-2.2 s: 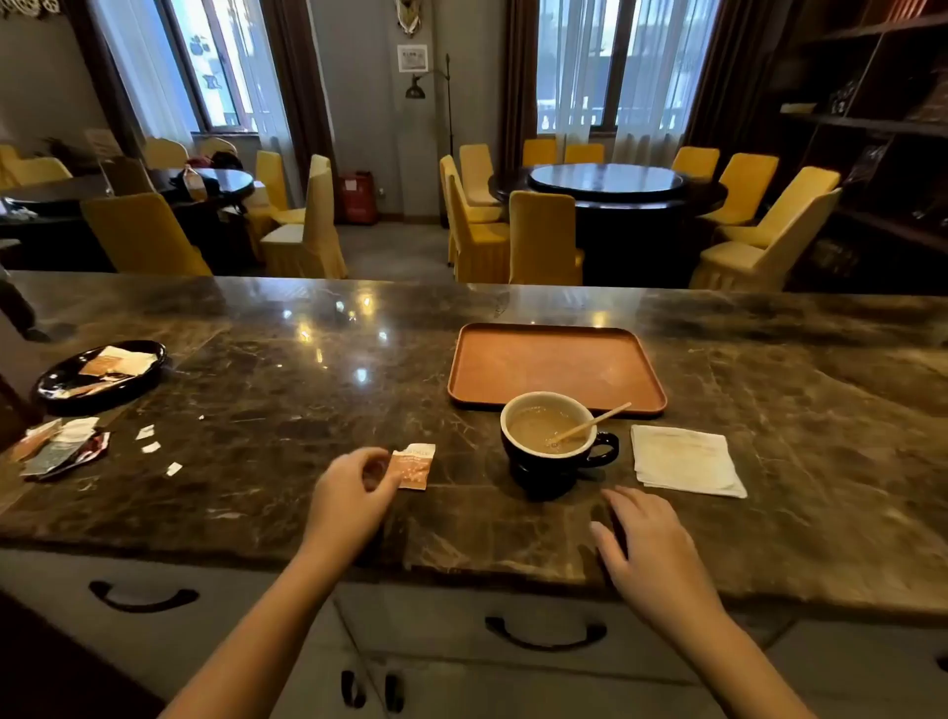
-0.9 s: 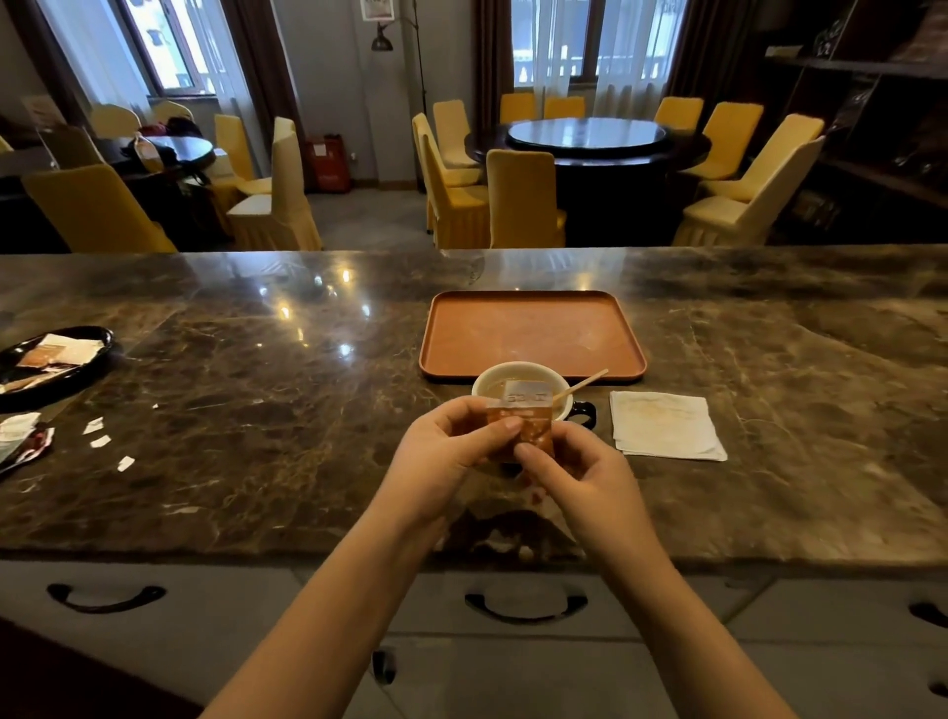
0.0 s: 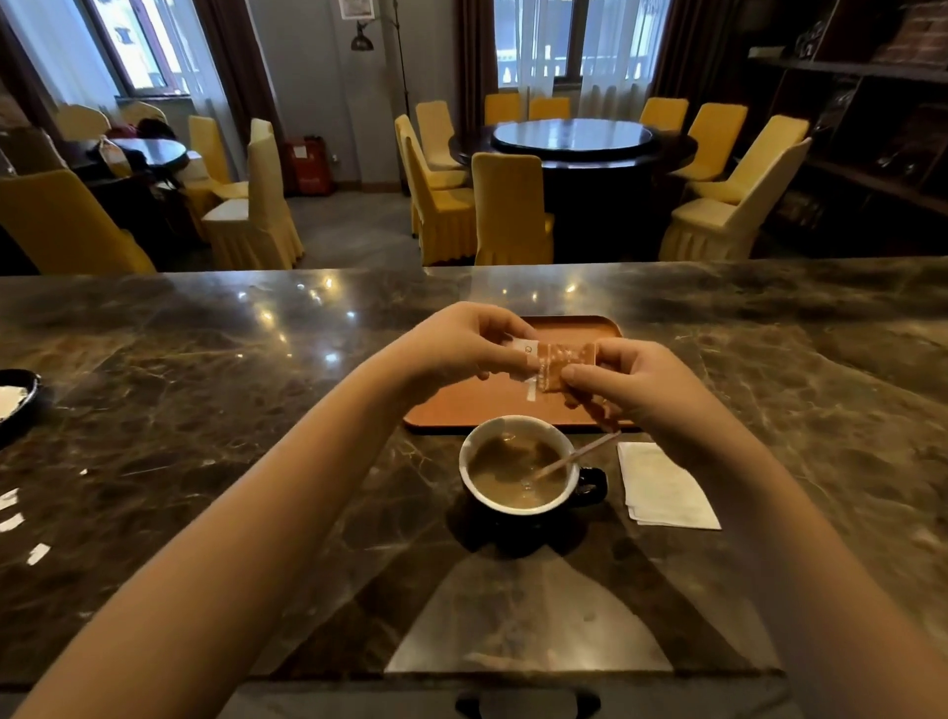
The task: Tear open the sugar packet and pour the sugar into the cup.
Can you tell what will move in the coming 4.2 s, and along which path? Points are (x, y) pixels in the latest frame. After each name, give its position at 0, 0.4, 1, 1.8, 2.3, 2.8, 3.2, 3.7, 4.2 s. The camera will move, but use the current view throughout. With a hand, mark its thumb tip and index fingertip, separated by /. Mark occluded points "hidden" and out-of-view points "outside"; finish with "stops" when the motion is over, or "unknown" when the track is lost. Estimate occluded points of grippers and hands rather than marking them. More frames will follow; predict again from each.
orange and white sugar packet: (554, 366) (541, 352) (525, 395) stops
left hand: (536, 364)/(545, 351) (527, 362)/(531, 353) (515, 408)/(516, 389) (518, 408)/(516, 387) (517, 408)/(516, 385) stops
right hand: (557, 369)/(555, 379) (545, 348)/(539, 356) (533, 394)/(526, 399) (531, 396)/(524, 400) (531, 395)/(522, 397) stops

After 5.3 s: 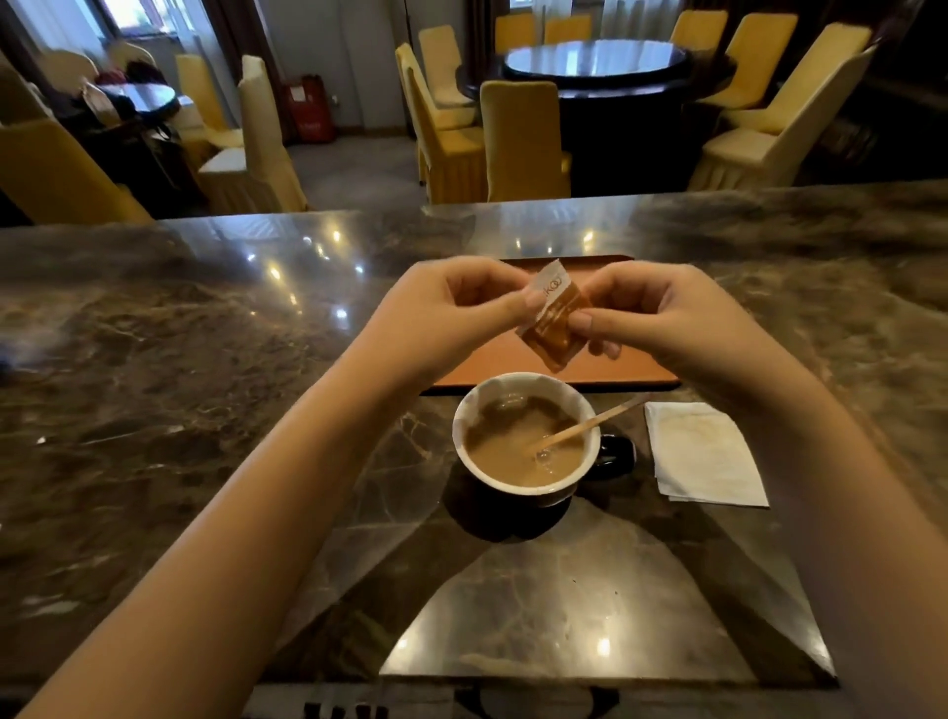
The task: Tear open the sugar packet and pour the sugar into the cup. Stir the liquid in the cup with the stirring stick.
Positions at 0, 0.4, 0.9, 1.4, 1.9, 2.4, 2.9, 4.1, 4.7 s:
orange and white sugar packet: (552, 314) (537, 301) (503, 326) (391, 390) (348, 475) (339, 474) (325, 472) stops
wooden stirring stick: (588, 424) (588, 424) (588, 424) (588, 424) (586, 427) (548, 435) (577, 433) (584, 457) (554, 435)
left hand: (546, 298)/(551, 288) (505, 310)/(507, 304) (489, 319)/(499, 303) (377, 387)/(383, 370) (334, 460)/(338, 458) (329, 454)/(322, 458) (455, 518)/(433, 438) (464, 530)/(438, 442) (464, 529)/(438, 442)
right hand: (567, 320)/(555, 310) (552, 293)/(548, 293) (523, 298)/(523, 300) (583, 324)/(572, 315) (620, 374)/(614, 395) (579, 380)/(552, 405) (595, 402)/(565, 417) (599, 426)/(575, 444) (568, 419)/(547, 421)

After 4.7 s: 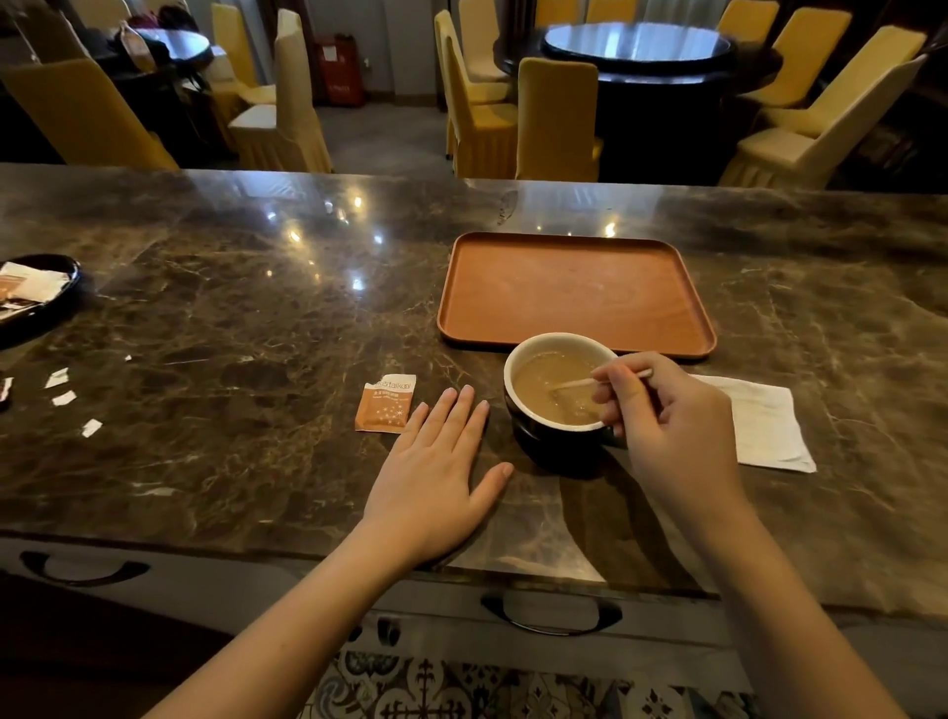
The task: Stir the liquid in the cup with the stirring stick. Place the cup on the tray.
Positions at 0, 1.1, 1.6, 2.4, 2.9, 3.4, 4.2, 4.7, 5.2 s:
wooden stirring stick: (597, 381) (597, 385) (628, 382) (638, 371) (661, 357) (669, 364) (709, 389) (793, 418) (726, 451)
right hand: (612, 368)/(591, 369) (613, 364)/(589, 376) (641, 363)/(616, 371) (658, 359)/(632, 358) (699, 344)/(673, 340) (700, 361)/(676, 353) (750, 405)/(723, 374) (834, 441)/(817, 407) (732, 492)/(728, 463)

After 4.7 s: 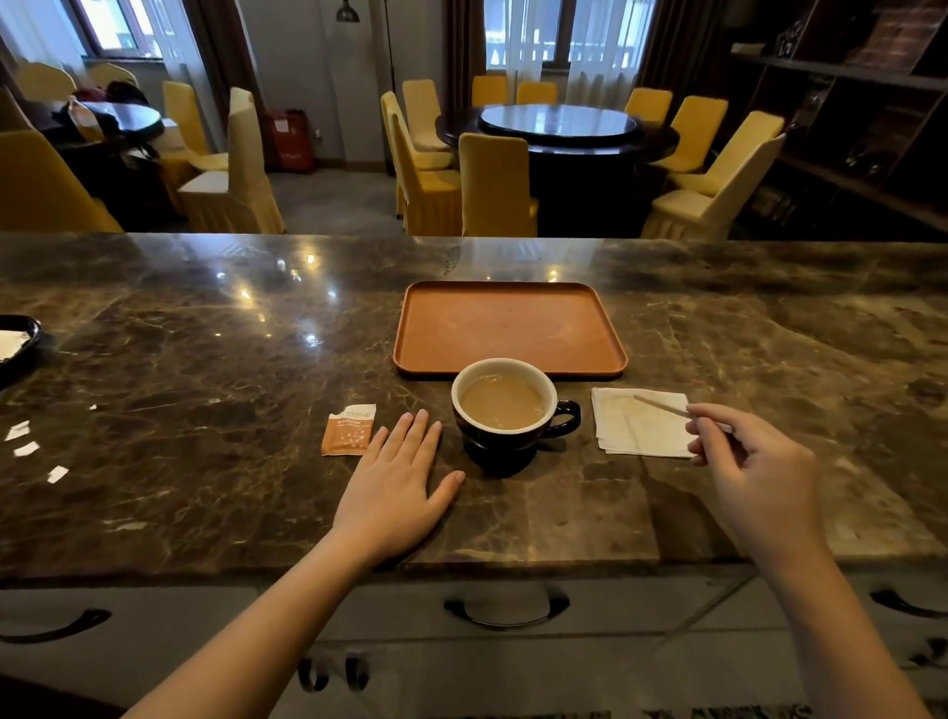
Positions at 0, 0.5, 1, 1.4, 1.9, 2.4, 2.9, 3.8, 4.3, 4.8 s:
wooden stirring stick: (680, 412) (639, 447) (644, 455) (642, 465) (639, 465) (643, 475) (647, 485) stops
black cup with white interior: (504, 411) (504, 411) (504, 411) (504, 411) (504, 411) (504, 411) (503, 408) (516, 339) (508, 311) (501, 302)
right hand: (702, 422)/(689, 399) (641, 476)/(636, 453) (655, 468)/(657, 470) (652, 480)/(658, 488) (651, 474)/(657, 481) (577, 407)/(579, 381) (555, 396)/(546, 421) (564, 332)/(557, 350) (548, 305)/(540, 325) (541, 296)/(532, 319)

